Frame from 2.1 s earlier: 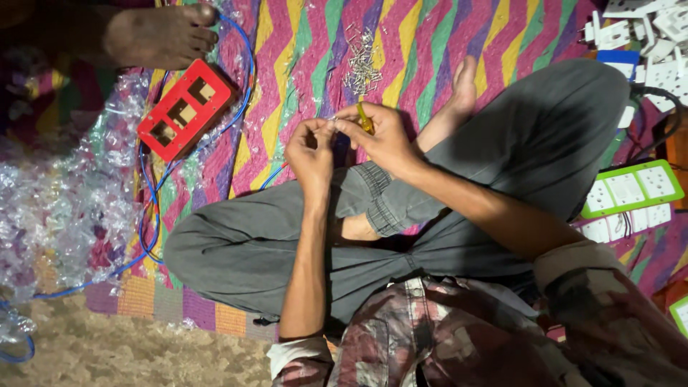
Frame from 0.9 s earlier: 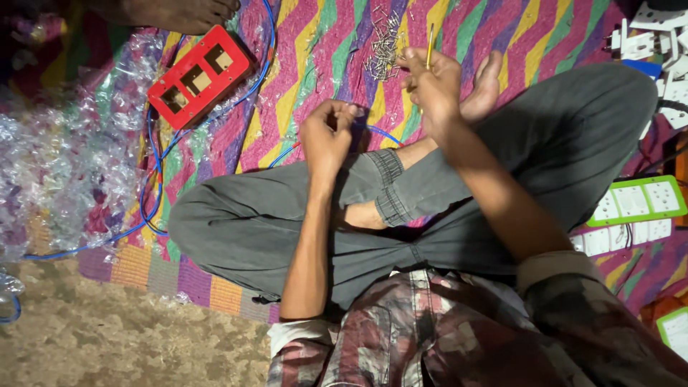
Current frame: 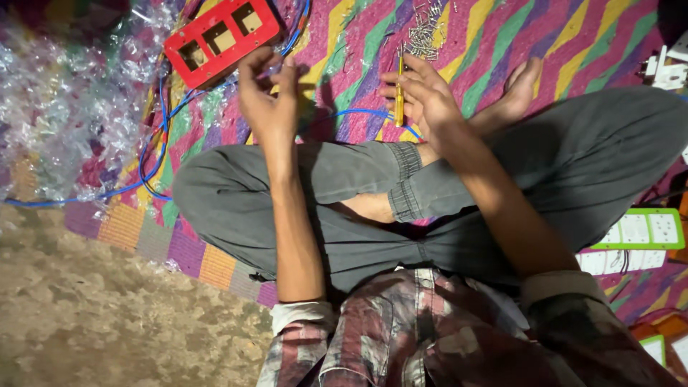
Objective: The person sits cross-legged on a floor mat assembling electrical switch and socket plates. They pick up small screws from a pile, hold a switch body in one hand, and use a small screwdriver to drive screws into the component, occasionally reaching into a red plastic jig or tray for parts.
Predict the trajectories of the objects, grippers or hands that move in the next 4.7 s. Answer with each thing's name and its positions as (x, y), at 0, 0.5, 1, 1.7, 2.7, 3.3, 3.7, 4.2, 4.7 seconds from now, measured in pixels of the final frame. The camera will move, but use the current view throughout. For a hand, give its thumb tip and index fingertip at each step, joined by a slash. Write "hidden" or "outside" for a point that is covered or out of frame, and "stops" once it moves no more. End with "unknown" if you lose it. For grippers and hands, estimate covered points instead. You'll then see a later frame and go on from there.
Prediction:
yellow screwdriver: (399, 99) (318, 95) stops
left hand: (287, 59)/(268, 50) (338, 86)/(328, 75) (418, 102)/(416, 81) (344, 96)/(318, 85) (269, 88)/(236, 84) (286, 56)/(282, 37) (281, 57)/(275, 54) (263, 62)/(263, 65) (278, 54)/(275, 51)
right hand: (405, 79)/(406, 57) (410, 69)/(408, 46) (427, 70)/(421, 22) (404, 77)/(390, 56) (418, 77)/(409, 40) (409, 105)/(403, 75) (400, 100)/(396, 75) (396, 104)/(392, 80) (393, 97)/(391, 77)

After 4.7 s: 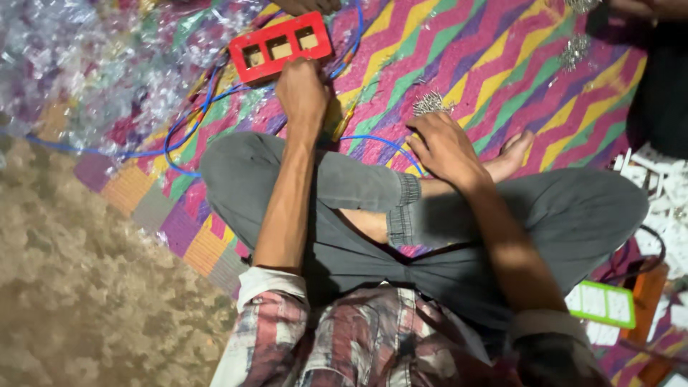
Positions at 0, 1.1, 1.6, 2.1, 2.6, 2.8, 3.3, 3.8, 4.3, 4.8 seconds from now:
yellow screwdriver: (348, 116) hidden hidden (385, 116) (478, 123) (463, 140) (436, 140) (450, 134) (447, 141) (445, 148)
small clear plastic screw packet: hidden hidden hidden (351, 104) (397, 127) (402, 135) (406, 145) (409, 140) (407, 131) (403, 131)
left hand: (319, 81)/(317, 78) (393, 95)/(378, 92) (353, 77)/(348, 85) (369, 94)/(360, 98) (394, 121)/(388, 117) (397, 128)/(397, 120) (403, 136)/(402, 138) (405, 138)/(407, 132) (393, 128)/(393, 125) (399, 134)/(398, 126)
right hand: (408, 139)/(410, 122) (390, 128)/(394, 121) (365, 148)/(368, 123) (387, 126)/(400, 123) (449, 129)/(459, 117) (425, 140)/(429, 122) (410, 146)/(418, 146) (416, 138)/(424, 127) (422, 142)/(416, 119) (418, 140)/(414, 129)

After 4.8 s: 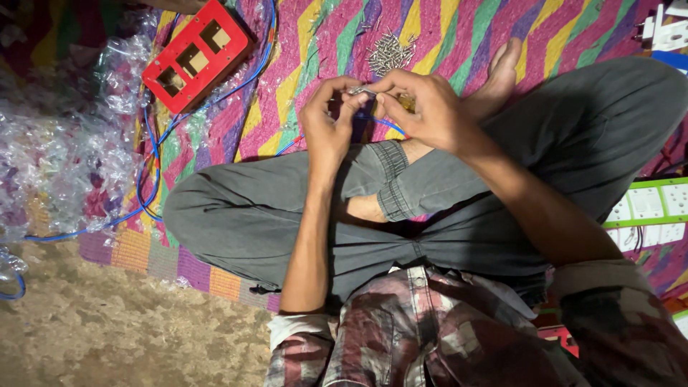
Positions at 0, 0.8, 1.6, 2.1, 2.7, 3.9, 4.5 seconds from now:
yellow screwdriver: (406, 102) hidden (393, 91) (390, 93) (388, 89) hidden hidden
small clear plastic screw packet: (360, 91) (356, 112) (356, 96) (356, 99) (357, 100) hidden hidden
left hand: (360, 95)/(355, 86) (352, 102)/(353, 94) (350, 100)/(346, 99) (353, 101)/(350, 101) (362, 101)/(345, 114) (305, 77)/(295, 82) (290, 94)/(275, 82)
right hand: (378, 99)/(370, 87) (415, 47)/(417, 28) (366, 104)/(363, 96) (362, 101)/(360, 93) (366, 100)/(363, 101) (365, 92)/(359, 73) (428, 67)/(431, 46)

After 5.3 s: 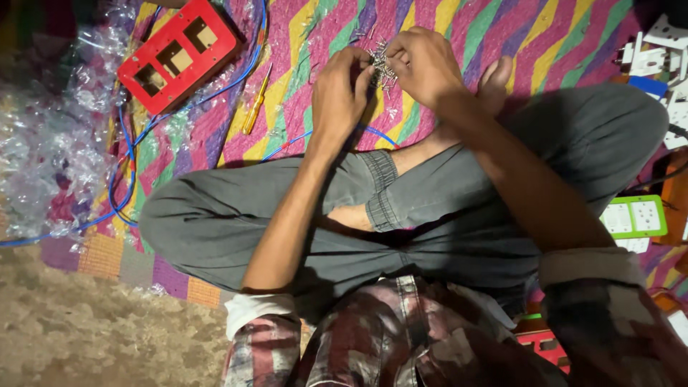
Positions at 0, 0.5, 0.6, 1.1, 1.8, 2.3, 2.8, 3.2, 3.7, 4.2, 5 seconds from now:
small bunch of silver screws: (378, 65) hidden hidden hidden (358, 104) (371, 98) stops
left hand: (370, 69)/(364, 58) (383, 70)/(384, 54) (382, 71)/(387, 56) (391, 83)/(394, 77) (353, 99)/(352, 97) (365, 97)/(367, 95) (369, 99)/(369, 96) (367, 99)/(369, 96) (368, 99)/(369, 96) (366, 100)/(369, 96) (366, 89)/(365, 109)
right hand: (392, 61)/(393, 54) (395, 69)/(394, 65) (395, 72)/(393, 70) (401, 73)/(398, 76) (376, 102)/(371, 91) (383, 100)/(372, 85) (388, 101)/(374, 87) (386, 98)/(373, 84) (386, 95)/(372, 83) (386, 94)/(370, 84) (374, 105)/(374, 95)

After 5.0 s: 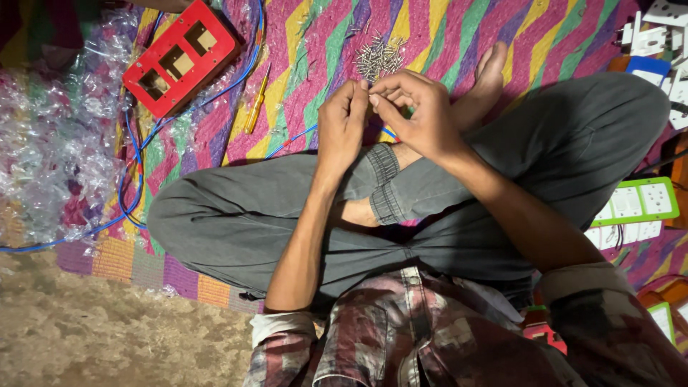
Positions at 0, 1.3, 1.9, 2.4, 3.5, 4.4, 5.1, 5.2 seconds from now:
left hand: (364, 85)/(364, 105) (377, 82)/(363, 96) (374, 90)/(355, 96) (367, 89)/(351, 92) (373, 84)/(371, 69) (365, 88)/(370, 79) stops
right hand: (373, 99)/(372, 90) (423, 6)/(427, 2) (459, 30)/(461, 25) (449, 48)/(443, 37) (386, 74)/(387, 69) (381, 81)/(380, 57) (378, 77)/(370, 70) (377, 78)/(368, 72)

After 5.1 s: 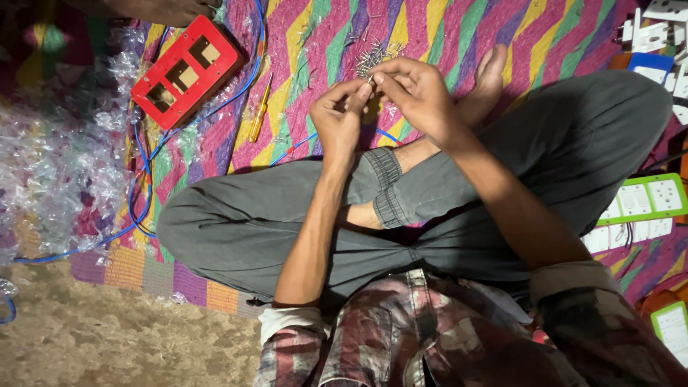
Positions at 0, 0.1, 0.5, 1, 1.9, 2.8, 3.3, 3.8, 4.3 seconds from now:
left hand: (367, 86)/(368, 82) (368, 88)/(368, 83) (366, 88)/(367, 81) (365, 88)/(365, 81) (364, 88)/(365, 81) (362, 89)/(363, 81) (362, 88)/(363, 81) (353, 79)/(361, 96) (353, 74)/(361, 102)

